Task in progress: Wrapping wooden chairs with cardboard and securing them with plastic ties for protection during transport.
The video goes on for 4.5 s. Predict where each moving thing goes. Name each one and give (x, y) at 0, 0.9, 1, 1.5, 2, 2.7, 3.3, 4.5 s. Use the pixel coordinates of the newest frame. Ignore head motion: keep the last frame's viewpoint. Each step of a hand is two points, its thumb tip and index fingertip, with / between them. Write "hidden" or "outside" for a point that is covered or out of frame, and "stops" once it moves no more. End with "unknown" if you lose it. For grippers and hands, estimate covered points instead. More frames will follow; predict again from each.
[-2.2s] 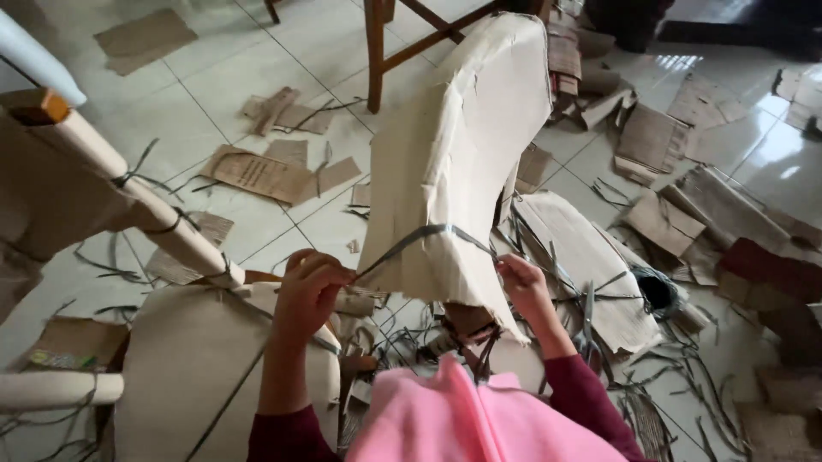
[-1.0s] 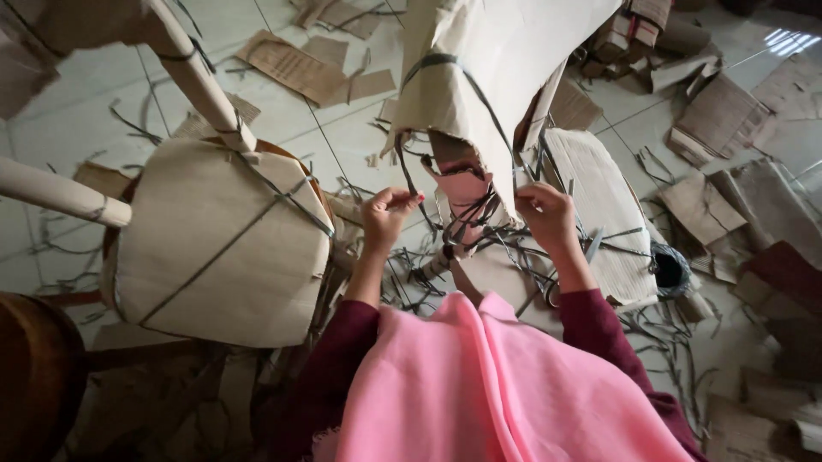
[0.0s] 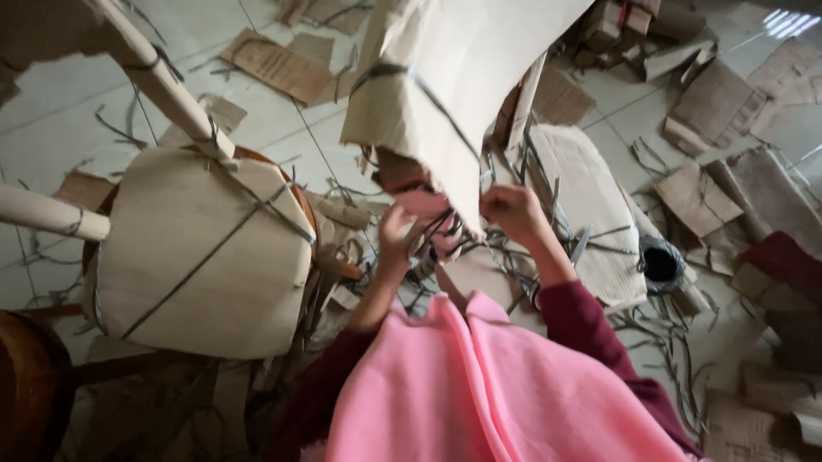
dark plastic tie strip: (390, 69) (395, 88) (398, 93) (534, 70) (522, 44) (504, 92) (497, 31) (484, 42)
left hand: (424, 219)/(416, 213) (462, 164)/(470, 175) (463, 168)/(469, 184) (504, 64)/(511, 80) (506, 67)/(515, 78) (508, 62)/(489, 107) (469, 51)/(473, 42) (482, 39)/(470, 65)
right hand: (484, 207)/(481, 208) (555, 172)/(558, 167) (547, 157)/(552, 147) (580, 114)/(575, 111) (528, 38)/(539, 39) (470, 152)/(468, 125) (545, 65)/(534, 66) (471, 79)/(487, 51)

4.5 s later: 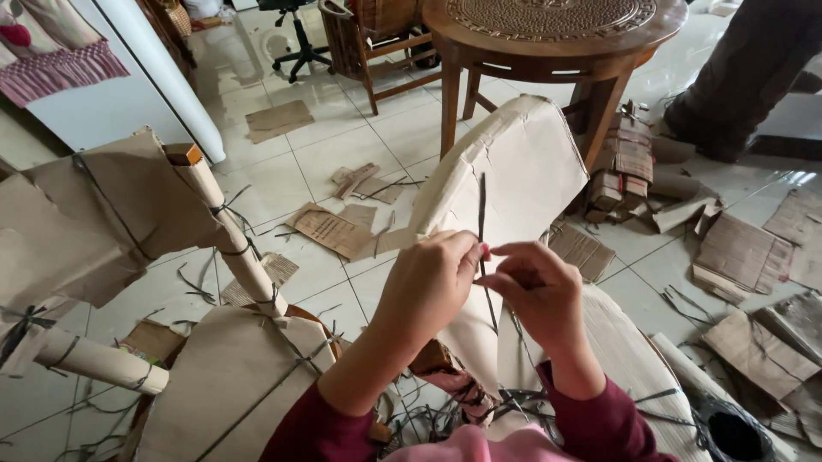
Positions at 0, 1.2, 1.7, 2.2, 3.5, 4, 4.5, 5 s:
dark plastic tie strip: (483, 250) (462, 252) (483, 285) (481, 272) (429, 298) (427, 291) (450, 298) (456, 289)
left hand: (480, 250)/(474, 266) (455, 234)/(450, 236) (463, 262)/(482, 222) (477, 295)/(477, 282) (366, 263)/(374, 278) (419, 282)/(431, 271) (453, 287)/(449, 285) (455, 292)/(455, 288)
right hand: (476, 275)/(486, 256) (483, 277)/(468, 281) (489, 289)/(490, 261) (481, 284)/(480, 267) (493, 319)/(490, 335) (478, 326)/(474, 342) (476, 307)/(480, 317) (461, 259)/(465, 261)

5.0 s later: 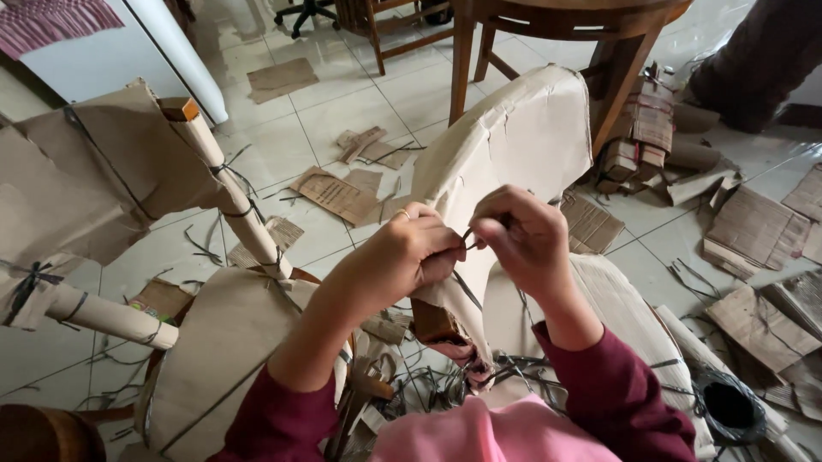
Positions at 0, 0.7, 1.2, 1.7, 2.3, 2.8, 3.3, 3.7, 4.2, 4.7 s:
dark plastic tie strip: (462, 254) (457, 238) (459, 247) (453, 252) (445, 252) (459, 251) (449, 255) (440, 263) stops
left hand: (461, 258)/(461, 254) (461, 241)/(458, 248) (460, 241)/(461, 244) (460, 274)/(441, 187) (450, 261)/(423, 183) (448, 258)/(456, 242) (446, 254)/(440, 253) (427, 286)/(421, 287) (457, 384)/(473, 398) (549, 416)/(536, 430)
right hand: (469, 223)/(473, 226) (467, 260)/(468, 239) (453, 254)/(463, 244) (462, 256)/(464, 251) (448, 258)/(450, 243) (471, 257)/(477, 233) (467, 252)/(463, 239) (468, 250)/(464, 260) (526, 278)/(521, 249) (586, 366)/(585, 366)

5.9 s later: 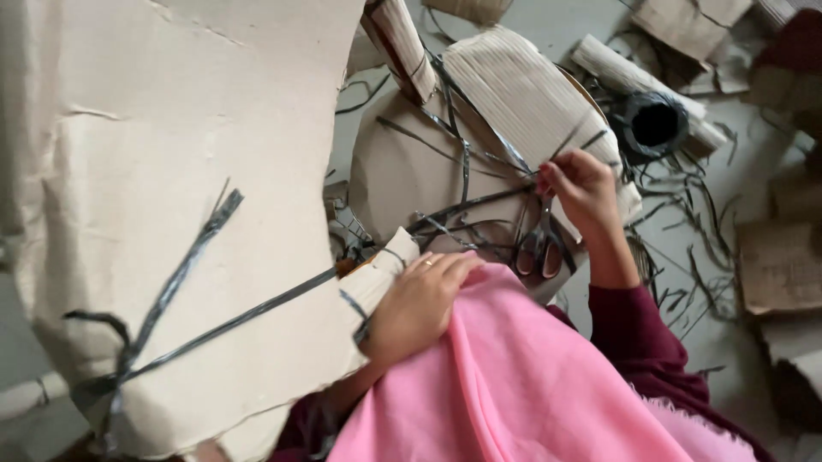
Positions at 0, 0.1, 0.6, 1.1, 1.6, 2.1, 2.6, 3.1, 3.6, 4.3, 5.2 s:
dark plastic tie strip: hidden hidden hidden hidden hidden (571, 225) (571, 225) (576, 217) (633, 250) (643, 250) (607, 246)
left hand: (449, 290)/(481, 260) (442, 302)/(478, 280) (461, 286)/(475, 258) (527, 272)/(535, 245) (611, 271)/(645, 267) (675, 305)/(690, 289) (643, 270)/(640, 261) (626, 268)/(630, 258) (633, 267)/(626, 260) (747, 250)/(739, 258) (664, 224)/(680, 227)
right hand: (542, 167)/(544, 167) (539, 194)/(545, 177) (547, 247)/(537, 235) (680, 267)/(676, 260) (615, 304)/(609, 299) (592, 268)/(588, 264) (580, 219)/(586, 212) (580, 220)/(580, 213) (646, 262)/(645, 250) (657, 256)/(656, 256) (626, 257)/(626, 258)

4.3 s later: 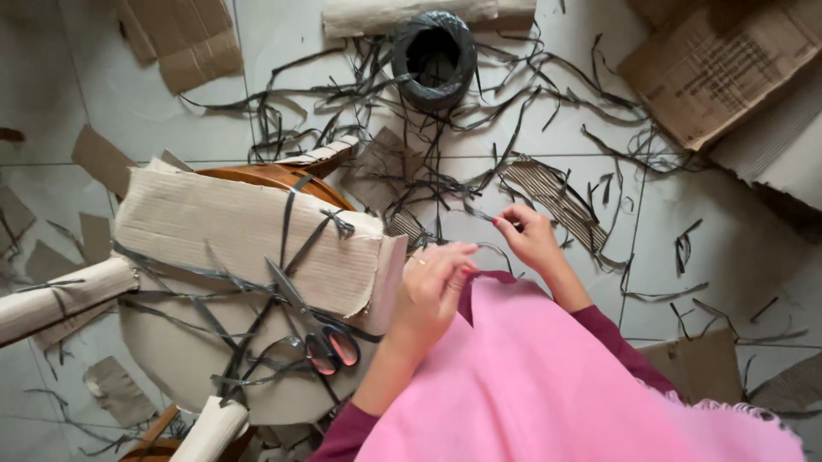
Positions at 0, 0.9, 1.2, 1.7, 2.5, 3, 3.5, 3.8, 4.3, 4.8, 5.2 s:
dark plastic tie strip: (485, 217) (472, 214) (470, 174) (457, 164) (420, 248) (265, 361) outside outside outside (107, 409) outside
left hand: (469, 267)/(474, 272) (412, 253)/(423, 252) (406, 234)/(413, 228) (402, 232)/(414, 231) (392, 254)/(401, 242) outside/(209, 457) outside outside outside outside outside
right hand: (496, 220)/(498, 219) (492, 217)/(494, 216) (483, 178)/(486, 175) (467, 166)/(468, 160) (441, 251)/(421, 248) (316, 302)/(317, 304) outside outside (20, 349)/(56, 358) (179, 251)/(192, 244) (219, 244)/(200, 238)

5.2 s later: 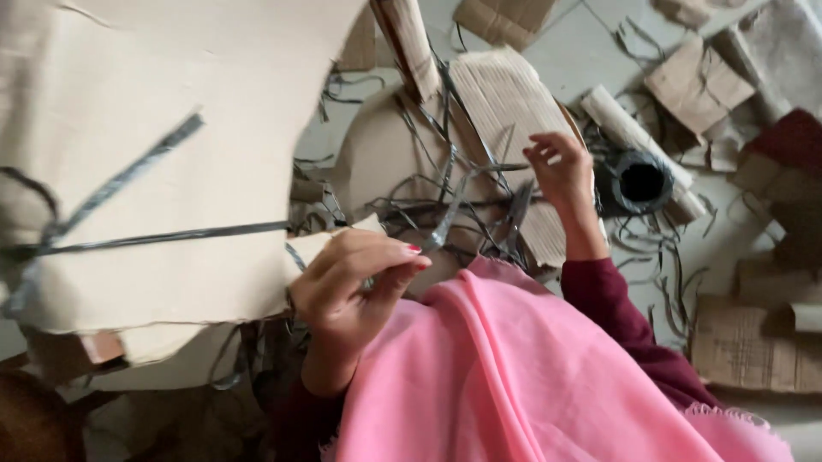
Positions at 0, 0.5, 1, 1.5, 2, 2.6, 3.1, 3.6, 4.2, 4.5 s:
dark plastic tie strip: (452, 212) (465, 259) (437, 270) (433, 248) (449, 231) (480, 232) (471, 215) (475, 212) (471, 236) (473, 237)
thin dark plastic tie strip: (417, 186) (417, 186) (476, 199) (529, 270) (518, 317) (545, 331) (537, 318) (551, 316) (562, 317) (573, 334)
left hand: (426, 261)/(417, 259) (402, 308)/(423, 294) (424, 349)/(436, 374) (431, 217)/(437, 217) (425, 188)/(427, 184) (481, 227)/(472, 164) (463, 201)/(463, 148) (472, 210)/(465, 163) (474, 226)/(465, 175) (486, 231)/(488, 200)
right hand: (530, 152)/(531, 138) (511, 217)/(510, 216) (466, 225)/(472, 211) (490, 214)/(491, 210) (477, 258)/(474, 252) (482, 222)/(475, 190) (471, 236)/(472, 205) (485, 207)/(485, 199) (497, 195)/(493, 185) (496, 193)/(494, 185)

